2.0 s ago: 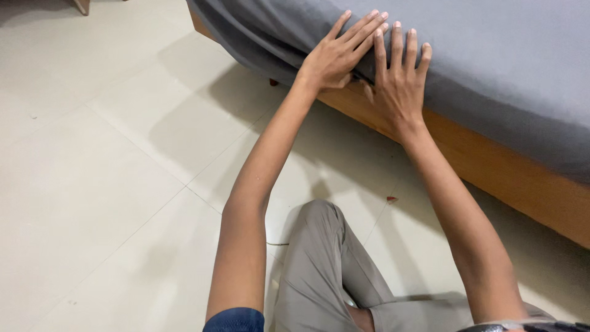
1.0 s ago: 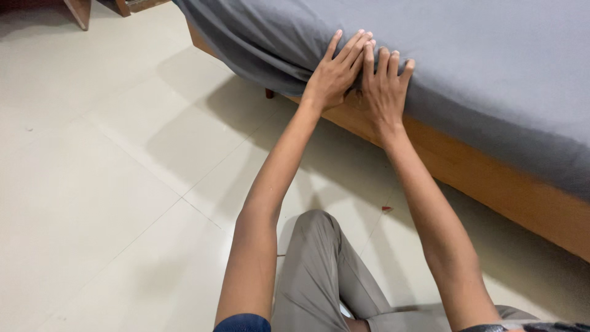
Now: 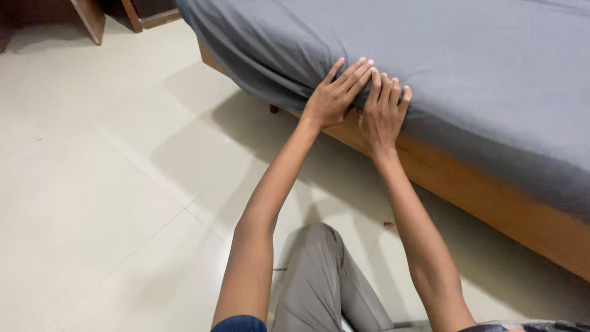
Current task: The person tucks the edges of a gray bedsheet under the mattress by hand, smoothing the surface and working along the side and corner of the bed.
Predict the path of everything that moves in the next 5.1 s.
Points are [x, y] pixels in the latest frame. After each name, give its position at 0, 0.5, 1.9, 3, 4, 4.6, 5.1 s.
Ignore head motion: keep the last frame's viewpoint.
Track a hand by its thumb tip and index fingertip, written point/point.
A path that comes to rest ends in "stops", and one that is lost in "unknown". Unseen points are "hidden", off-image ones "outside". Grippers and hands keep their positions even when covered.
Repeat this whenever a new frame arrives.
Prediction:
gray bedsheet with blue border: [442, 69] [442, 74] [431, 80] [425, 71] [423, 69] [356, 25] outside
left hand: [346, 99]/[367, 71] [341, 93]/[358, 38] [348, 79]/[359, 54] [342, 59]/[350, 37] [348, 63]/[352, 46] [202, 264]/[186, 243] [142, 255]/[129, 271]
right hand: [370, 101]/[379, 73] [365, 67]/[368, 44] [372, 81]/[371, 63] [363, 67]/[362, 48] [363, 65]/[365, 60] [357, 63]/[362, 67] [316, 65]/[330, 57]

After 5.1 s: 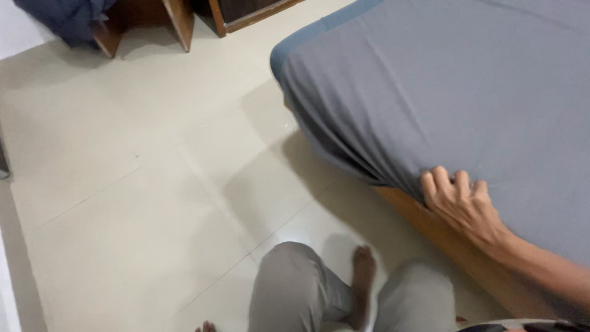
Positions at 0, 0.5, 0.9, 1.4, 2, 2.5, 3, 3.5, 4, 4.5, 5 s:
gray bedsheet with blue border: [461, 111] [503, 93] [491, 96] outside [481, 38] [535, 107] [546, 107] [540, 110] [543, 144] [528, 142] [521, 147]
left hand: [231, 305]/[220, 316] [191, 165]/[190, 184] [358, 35]/[336, 33] [326, 36]/[319, 49] [361, 51]/[340, 51] [339, 70]/[321, 65] [297, 98]/[296, 114] [289, 118]/[285, 133] [397, 211]/[404, 192] [418, 203]/[419, 195] [407, 204]/[421, 191]
right hand: [428, 188]/[446, 184] [388, 107]/[399, 90] [400, 84]/[421, 70] [395, 118]/[408, 99] [395, 102]/[416, 86] [403, 129]/[414, 117] [436, 193]/[436, 179] [423, 208]/[424, 203] [401, 250]/[420, 226] [422, 229]/[442, 199] [428, 212]/[440, 203]

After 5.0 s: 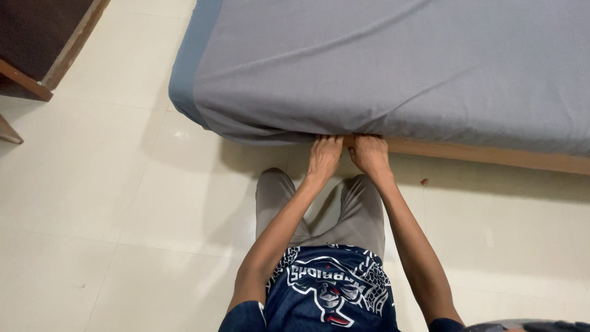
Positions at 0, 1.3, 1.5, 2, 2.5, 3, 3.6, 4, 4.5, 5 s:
gray bedsheet with blue border: [387, 65] [375, 69] [375, 71] [373, 66] [366, 64] [360, 68] [354, 61] [349, 70] [343, 75] [346, 70]
left hand: [334, 151]/[338, 135] [327, 146]/[325, 131] [319, 151]/[322, 129] [321, 137]/[322, 128] [319, 145]/[320, 127] [286, 161]/[275, 136] [283, 136]/[279, 130] [271, 157]/[268, 138] [219, 141]/[207, 132] [208, 129]/[206, 124]
right hand: [352, 149]/[356, 137] [335, 161]/[341, 133] [335, 159]/[339, 133] [332, 157]/[336, 128] [327, 156]/[330, 129] [318, 156]/[329, 145] [290, 159]/[291, 137] [290, 163]/[297, 144] [288, 201]/[286, 174] [276, 161]/[271, 144]

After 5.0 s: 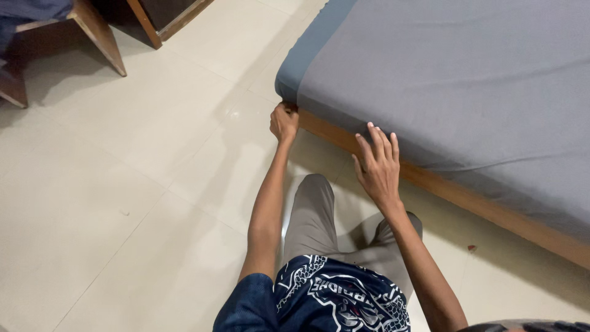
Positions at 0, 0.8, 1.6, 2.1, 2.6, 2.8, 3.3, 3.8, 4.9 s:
gray bedsheet with blue border: [452, 92] [467, 83] [488, 101] [497, 103] [505, 104] [506, 106] [515, 109] [509, 91] [472, 16]
left hand: [293, 110]/[291, 105] [287, 78]/[281, 85] [291, 67]/[292, 79] [281, 65]/[284, 77] [387, 161]/[396, 149] [390, 163]/[401, 149] [400, 162]/[395, 157] [407, 84]/[404, 69] [381, 20]/[383, 2]
right hand: [355, 157]/[357, 138] [298, 128]/[300, 107] [362, 177]/[362, 170] [396, 192]/[402, 180] [418, 190]/[441, 169] [421, 188]/[441, 169] [430, 185]/[445, 172] [438, 124]/[443, 114] [369, 68]/[388, 55]

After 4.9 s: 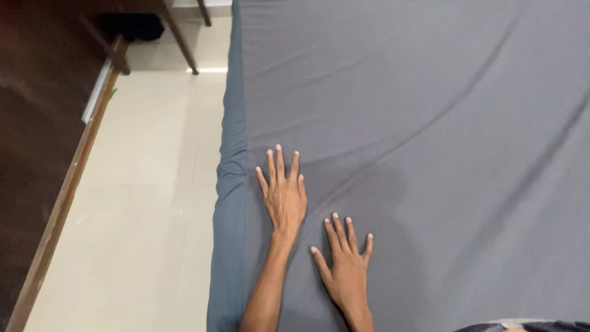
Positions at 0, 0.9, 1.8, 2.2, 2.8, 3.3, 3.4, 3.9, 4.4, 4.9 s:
gray bedsheet with blue border: [415, 157] [437, 166] [506, 161] [560, 138] [543, 124] [480, 147] [491, 149] [578, 145] [560, 129] [576, 149]
left hand: [302, 177]/[294, 153] [415, 194]/[429, 177] [517, 224]/[528, 208] [527, 241]/[541, 224] [555, 238]/[562, 213] [584, 269]/outside [572, 278]/outside [520, 327]/outside outside outside
right hand: [315, 248]/[330, 220] [364, 212]/[378, 193] [473, 252]/[504, 236] [502, 260]/[525, 254] [566, 260]/outside outside outside outside outside outside

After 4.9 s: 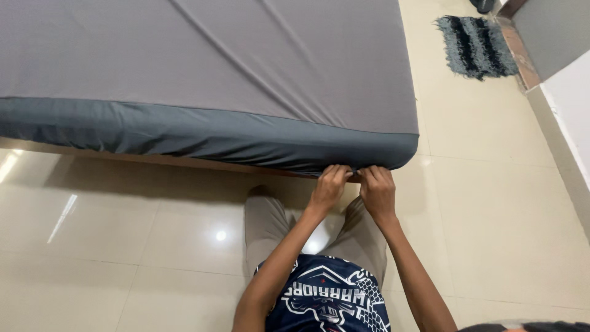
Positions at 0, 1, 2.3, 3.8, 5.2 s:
left hand: [349, 174]/[348, 172] [344, 159]/[348, 150] [357, 135]/[372, 118] [304, 137]/[321, 122] [306, 148]/[314, 107]
right hand: [362, 173]/[363, 172] [367, 154]/[370, 142] [381, 154]/[373, 117] [361, 141]/[362, 111] [332, 140]/[324, 113]

